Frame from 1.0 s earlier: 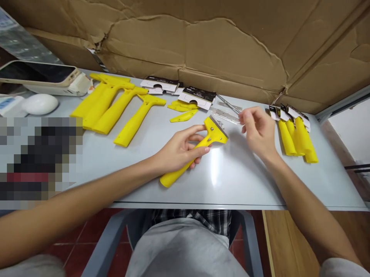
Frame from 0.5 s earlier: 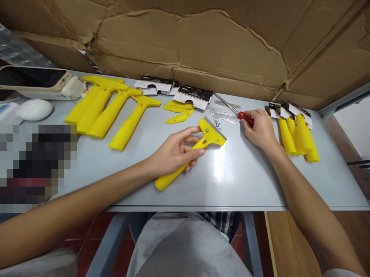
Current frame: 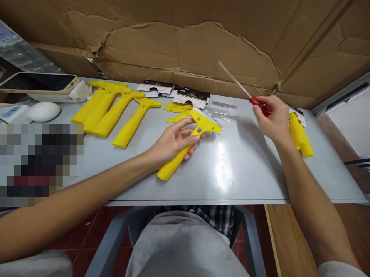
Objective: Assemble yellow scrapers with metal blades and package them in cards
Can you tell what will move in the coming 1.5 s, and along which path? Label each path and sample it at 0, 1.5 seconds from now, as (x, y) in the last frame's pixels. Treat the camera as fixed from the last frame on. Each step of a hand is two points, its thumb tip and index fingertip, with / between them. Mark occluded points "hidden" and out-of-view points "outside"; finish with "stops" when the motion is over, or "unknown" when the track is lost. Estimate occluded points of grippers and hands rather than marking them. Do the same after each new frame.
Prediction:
red-handled screwdriver: (250, 98) (265, 107)
left hand: (205, 136)/(201, 124) (202, 131)/(196, 118)
right hand: (255, 108)/(253, 101) (281, 105)/(301, 90)

